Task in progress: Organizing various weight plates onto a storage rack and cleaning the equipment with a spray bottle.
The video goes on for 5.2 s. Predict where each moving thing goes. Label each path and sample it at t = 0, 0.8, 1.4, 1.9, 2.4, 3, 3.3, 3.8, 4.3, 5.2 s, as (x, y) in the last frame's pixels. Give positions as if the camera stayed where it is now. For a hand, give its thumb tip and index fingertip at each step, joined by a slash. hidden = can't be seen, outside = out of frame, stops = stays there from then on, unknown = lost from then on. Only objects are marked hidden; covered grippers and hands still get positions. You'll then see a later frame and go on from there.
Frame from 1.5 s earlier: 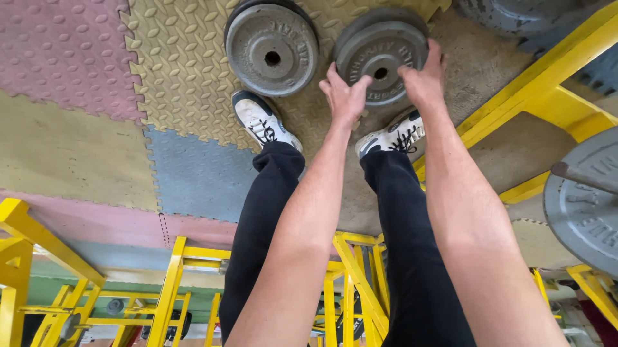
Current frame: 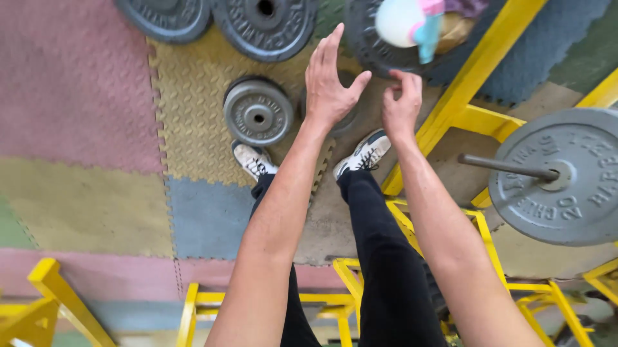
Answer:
white spray bottle with teal and pink nozzle: (408, 23) (422, 91) (573, 283) outside outside outside outside outside outside outside
purple-gray and tan cleaning rag: (460, 19) (432, 48) (511, 258) outside outside outside outside (601, 330) outside outside
left hand: (363, 75)/(333, 27) (436, 97)/(438, 40) (583, 300)/outside outside outside outside outside outside outside outside
right hand: (388, 88)/(390, 71) (418, 79)/(418, 69) (509, 266)/(511, 243) outside outside outside outside (617, 320)/(613, 311) outside outside

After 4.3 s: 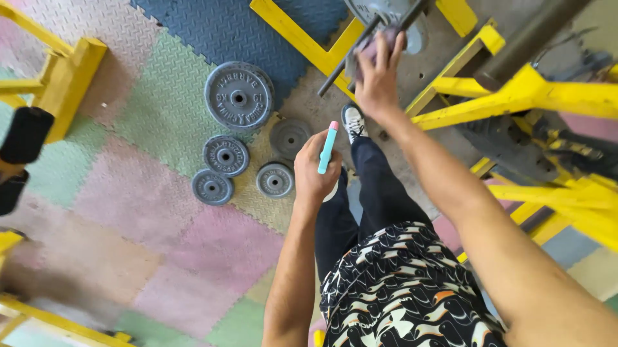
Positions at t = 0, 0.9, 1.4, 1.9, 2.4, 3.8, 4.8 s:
white spray bottle with teal and pink nozzle: (327, 160) (383, 109) (408, 91) (477, 85) (472, 122) (511, 99) (558, 91)
purple-gray and tan cleaning rag: (372, 50) outside outside outside outside (533, 5) (476, 8)
left hand: (333, 151)/(331, 129) (398, 107)/(397, 84) (427, 79)/(426, 51) (493, 63)/(501, 6) (487, 98)/(485, 61) (532, 76)/(545, 40) (574, 80)/(586, 39)
right hand: (360, 76)/(357, 52) outside (494, 21)/(491, 11) (530, 27)/outside outside (544, 2)/outside outside

